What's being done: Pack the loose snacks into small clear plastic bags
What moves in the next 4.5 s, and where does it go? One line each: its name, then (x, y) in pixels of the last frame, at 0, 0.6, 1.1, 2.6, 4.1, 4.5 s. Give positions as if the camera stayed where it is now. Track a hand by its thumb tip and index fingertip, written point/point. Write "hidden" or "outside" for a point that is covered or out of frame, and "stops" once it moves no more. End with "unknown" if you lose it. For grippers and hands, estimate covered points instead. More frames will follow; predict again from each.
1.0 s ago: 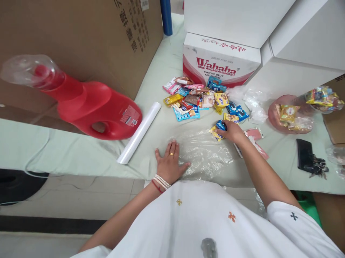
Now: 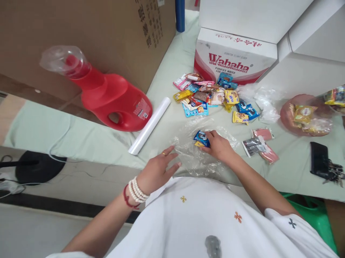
blue snack packet: (202, 138) (205, 143) (201, 144) (197, 142) (198, 146) (202, 150)
yellow snack packet: (200, 143) (207, 137) (210, 140) hidden (202, 133) (204, 135)
clear plastic bag: (204, 149) (204, 149) (207, 143) (203, 139) (201, 138) (204, 140)
left hand: (181, 162)/(181, 154) (184, 154)/(187, 144) (185, 151)/(188, 152) (182, 140)/(181, 143) (197, 142)/(193, 136) (201, 143)/(199, 135)
right hand: (201, 148)/(204, 133) (213, 148)/(204, 134) (220, 165)/(215, 165) (209, 143)/(198, 140) (198, 148)/(197, 141) (208, 147)/(202, 143)

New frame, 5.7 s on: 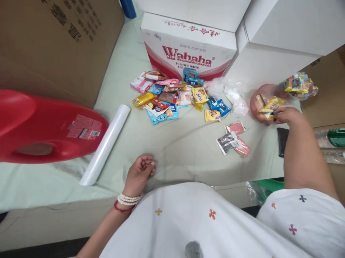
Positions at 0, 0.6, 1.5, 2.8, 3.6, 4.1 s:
yellow snack packet: (281, 102) (269, 110) stops
clear plastic bag: (283, 104) (270, 111) stops
clear plastic bag: hidden (238, 107) (190, 146) (180, 155) (187, 150) (191, 154)
left hand: (157, 162)/(152, 159) (157, 163)/(153, 161) (171, 155)/(169, 154) (180, 144)/(178, 146) (176, 142)/(173, 143) (196, 149)/(191, 154)

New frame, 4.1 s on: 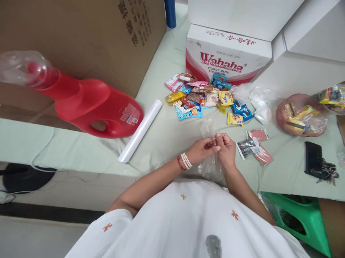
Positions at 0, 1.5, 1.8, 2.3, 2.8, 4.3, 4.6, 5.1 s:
clear plastic bag: (210, 152) (211, 148) (211, 148) (211, 148) (211, 148) (211, 138) (207, 137) (209, 141)
yellow snack packet: (225, 98) (223, 96) (239, 102) (240, 124) (223, 138) (212, 144) (211, 143) (209, 142)
yellow snack packet: (234, 119) (234, 119) (234, 119) (238, 126) (222, 141) (213, 146) (213, 145) (210, 143)
left hand: (220, 145)/(213, 151) (194, 154)/(191, 136) (193, 157)/(191, 139) (193, 160)/(187, 140) (194, 160)/(187, 139) (203, 153)/(214, 148) (204, 150)/(212, 144) (200, 153)/(209, 150)
right hand: (217, 134)/(215, 138) (221, 95)/(231, 97) (233, 110)/(236, 101) (240, 130)/(240, 120) (222, 146)/(224, 138) (223, 140)/(224, 142) (209, 124)/(209, 114) (217, 150)/(203, 147)

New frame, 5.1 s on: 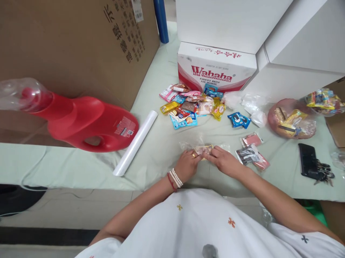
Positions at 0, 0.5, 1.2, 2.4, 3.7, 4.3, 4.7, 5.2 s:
clear plastic bag: (205, 149) (206, 150) (211, 150) (308, 114) (282, 118) stops
yellow snack packet: (204, 150) (201, 152) (206, 150) (308, 114) (279, 116) stops
yellow snack packet: (205, 152) (201, 154) (207, 152) (309, 117) (280, 118) stops
clear plastic bag: hidden hidden hidden hidden (217, 144) (217, 150) (207, 148) (207, 146)
small folded white plastic bag: hidden hidden hidden hidden (219, 144) (196, 146) (191, 147) (191, 147)
left hand: (196, 161)/(206, 158) (190, 140)/(186, 134) (206, 149)/(203, 143) (185, 152)/(182, 159) (203, 148)/(200, 149) (191, 140)/(184, 137) (211, 154)/(207, 155) (198, 146)/(196, 151)
right hand: (213, 158)/(200, 156) (206, 162)/(196, 159) (220, 152)/(217, 145) (326, 108)/(328, 110) (221, 147)/(220, 144) (222, 150)/(222, 149) (215, 155)/(210, 151) (218, 147)/(219, 149)

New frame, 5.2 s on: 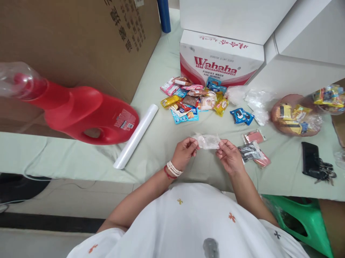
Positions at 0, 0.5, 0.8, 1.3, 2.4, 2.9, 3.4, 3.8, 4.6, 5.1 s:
clear plastic bag: (208, 142) (212, 149) (209, 145) (202, 140) (189, 141) (190, 139) (189, 144) (198, 154) stops
pair of blue snack packets: (241, 116) (241, 116) (241, 116) (241, 116) (241, 116) (241, 116) (241, 116) (241, 116) (243, 118) (219, 143)
left hand: (199, 142)/(196, 147) (211, 150)/(207, 146) (206, 144)/(201, 150) (179, 134)/(183, 142) (158, 131)/(156, 137) (180, 145)/(178, 151) (165, 157)/(160, 158) (180, 161)/(182, 153) (183, 172)/(184, 153) (183, 174)/(185, 153)
right hand: (220, 143)/(220, 145) (222, 144)/(222, 146) (214, 151)/(212, 140) (224, 144)/(225, 147) (214, 141)/(217, 143) (222, 141)/(213, 145) (218, 146)/(220, 148) (226, 168)/(229, 170) (239, 122)/(248, 116) (215, 150)/(216, 141)

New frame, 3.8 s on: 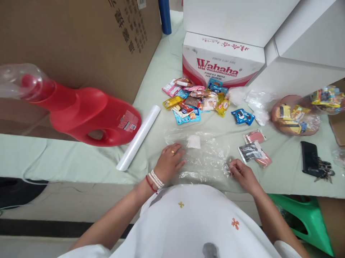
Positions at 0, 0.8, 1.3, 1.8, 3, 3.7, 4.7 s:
clear plastic bag: (201, 154) (201, 155) (201, 155) (194, 155) (195, 151) (205, 156) (189, 157)
pair of blue snack packets: (243, 117) (244, 118) (222, 143) (197, 160) (196, 161) (201, 162) (194, 157)
left hand: (184, 161)/(186, 153) (186, 172)/(187, 154) (187, 175)/(188, 153) (165, 187)/(179, 180) (191, 169)/(199, 166) (195, 155)/(197, 143) (180, 162)/(178, 162)
right hand: (230, 168)/(232, 170) (240, 122)/(250, 117) (220, 150)/(220, 141) (212, 190)/(204, 172) (199, 155)/(196, 157) (207, 138)/(206, 140) (198, 162)/(201, 161)

